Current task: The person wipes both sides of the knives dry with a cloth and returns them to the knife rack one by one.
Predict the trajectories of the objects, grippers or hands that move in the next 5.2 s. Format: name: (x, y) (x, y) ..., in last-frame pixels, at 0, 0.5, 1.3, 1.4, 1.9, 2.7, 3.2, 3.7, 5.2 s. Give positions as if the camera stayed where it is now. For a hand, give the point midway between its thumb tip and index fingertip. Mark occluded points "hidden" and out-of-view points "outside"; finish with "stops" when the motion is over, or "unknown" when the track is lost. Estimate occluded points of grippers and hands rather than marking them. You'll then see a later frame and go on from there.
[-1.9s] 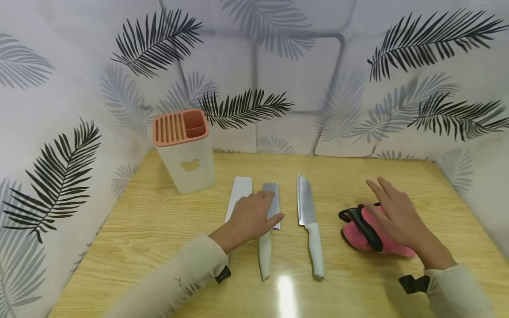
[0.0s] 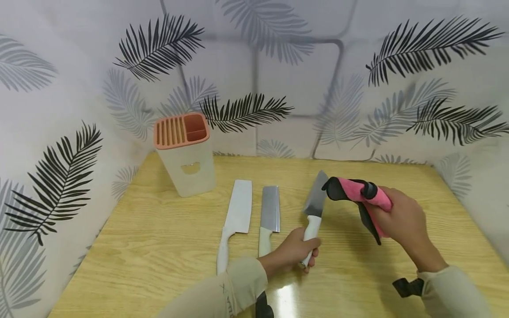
pink cloth with black trim: (363, 198) (346, 182) (329, 181) (337, 169) (385, 147) (314, 204) (332, 173) (381, 149) (360, 141)
pointed steel knife with white handle: (314, 214) (315, 200) (322, 202) (325, 200) (320, 205) (319, 191) stops
left hand: (317, 235) (321, 227) (319, 234) (320, 238) (317, 236) (313, 219) (308, 232) (312, 230) (307, 222)
right hand: (361, 197) (354, 178) (324, 181) (334, 171) (380, 141) (311, 199) (330, 172) (375, 148) (363, 137)

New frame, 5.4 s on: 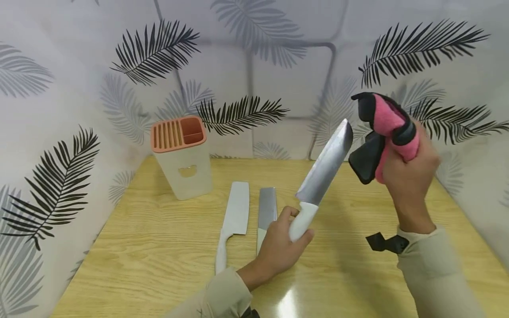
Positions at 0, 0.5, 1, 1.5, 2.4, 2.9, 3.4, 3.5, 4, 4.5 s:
pink cloth with black trim: (386, 131) (306, 200) (322, 177) (360, 142) (310, 212) (334, 180) (360, 158) (370, 150) (386, 165) (300, 204)
pointed steel knife with white handle: (311, 193) (306, 192) (313, 191) (323, 205) (312, 198) (320, 204) (324, 209) (324, 212) (308, 194) (309, 187)
left hand: (306, 219) (310, 221) (306, 235) (309, 248) (308, 236) (310, 240) (308, 249) (310, 248) (309, 218) (300, 237)
right hand: (382, 129) (311, 192) (316, 174) (355, 146) (309, 206) (333, 176) (360, 150) (369, 149) (384, 153) (301, 204)

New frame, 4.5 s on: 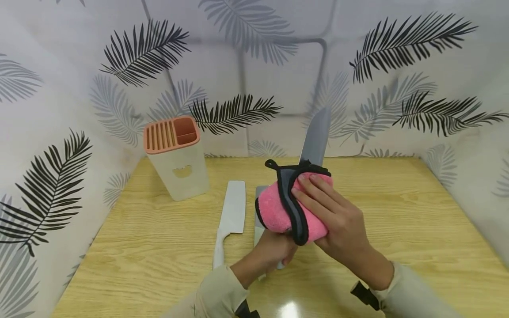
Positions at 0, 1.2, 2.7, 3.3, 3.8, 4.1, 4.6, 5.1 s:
pink cloth with black trim: (293, 201) (355, 152) (296, 203) (353, 144) (333, 172) (298, 203) (313, 184) (330, 168)
pointed steel knife with white handle: (303, 184) (301, 192) (302, 190) (310, 202) (303, 195) (302, 189) (308, 193) (312, 203)
right hand: (294, 201) (358, 142) (302, 195) (356, 136) (336, 162) (305, 195) (314, 183) (336, 163)

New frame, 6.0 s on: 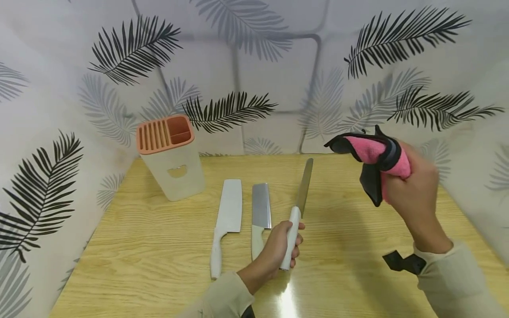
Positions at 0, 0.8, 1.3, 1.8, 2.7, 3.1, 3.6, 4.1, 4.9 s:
pink cloth with black trim: (375, 157) (358, 168) (355, 175) (354, 179) (352, 187) (350, 189) (339, 195) (338, 202) (312, 196)
pointed steel knife with white handle: (298, 208) (291, 218) (298, 218) (303, 220) stops
square-tipped steel knife with cream handle: (260, 225) (260, 225) (260, 225) (260, 225) (260, 225) (260, 225) (260, 225) (259, 217) (294, 216)
left hand: (297, 220) (298, 224) (307, 232) (312, 239) (312, 237) (297, 232) (260, 231) (258, 225) (294, 231)
right hand: (376, 151) (359, 160) (354, 167) (356, 173) (354, 178) (351, 180) (341, 185) (344, 185) (321, 181)

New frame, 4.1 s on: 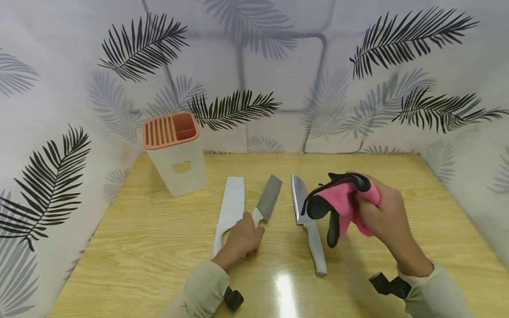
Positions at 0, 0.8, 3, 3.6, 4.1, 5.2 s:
pink cloth with black trim: (340, 201) (315, 194) (306, 208) (350, 160) (369, 162) (360, 154)
square-tipped steel knife with cream handle: (262, 214) (297, 214) (304, 201) (302, 210) (302, 209) (298, 207)
left hand: (260, 222) (296, 229) (293, 223) (293, 231) (298, 229) (293, 220)
right hand: (347, 184) (324, 180) (301, 204) (356, 159) (370, 157) (366, 155)

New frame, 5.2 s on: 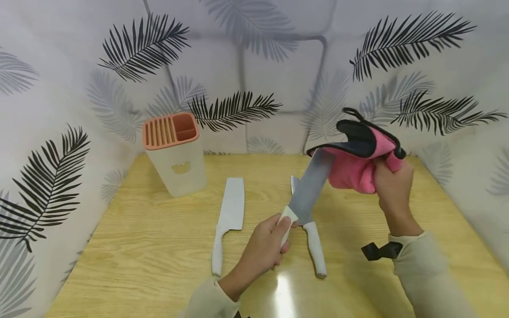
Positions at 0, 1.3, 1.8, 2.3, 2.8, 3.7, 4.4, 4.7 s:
pink cloth with black trim: (360, 155) (293, 203) (322, 164) (312, 196) (295, 200) (367, 150) (298, 209) (304, 198)
right hand: (366, 156) (297, 191) (330, 153) (315, 178) (299, 189) (371, 150) (296, 212) (305, 200)

